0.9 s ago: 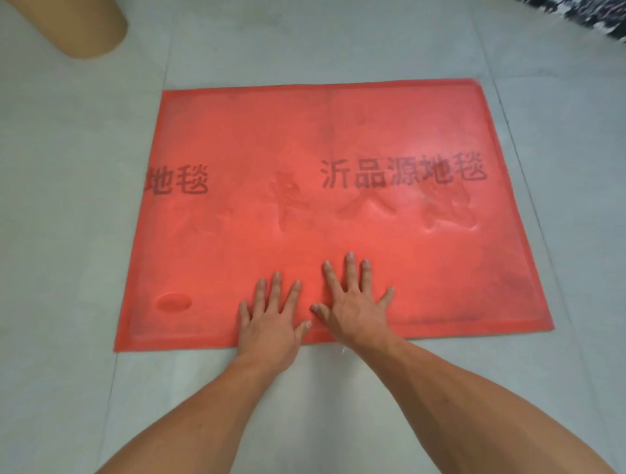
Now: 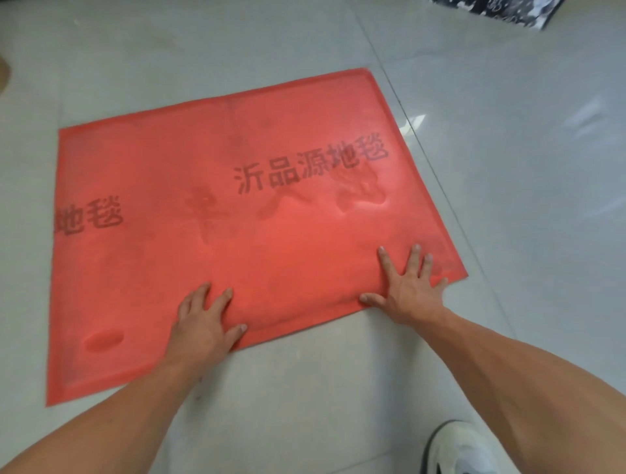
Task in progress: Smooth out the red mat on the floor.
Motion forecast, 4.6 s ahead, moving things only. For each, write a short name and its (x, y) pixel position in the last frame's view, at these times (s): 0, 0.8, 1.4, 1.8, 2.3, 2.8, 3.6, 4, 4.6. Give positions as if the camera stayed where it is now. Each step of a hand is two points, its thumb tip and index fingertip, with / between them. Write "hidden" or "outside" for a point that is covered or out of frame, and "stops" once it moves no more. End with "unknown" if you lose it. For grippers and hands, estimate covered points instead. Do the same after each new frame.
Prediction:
left hand: (245, 323)/(226, 288) (244, 321)/(223, 286) (180, 347)/(160, 309) (127, 365)/(97, 340) (96, 369)/(53, 359) (127, 359)/(76, 354) (243, 314)/(228, 277) (259, 306)/(250, 276) (263, 306)/(250, 278)
right hand: (359, 292)/(384, 246) (302, 297)/(301, 257) (224, 330)/(216, 293) (223, 330)/(216, 293) (223, 330)/(216, 293) (225, 328)/(217, 293) (311, 283)/(315, 249) (327, 279)/(336, 242) (372, 264)/(397, 229)

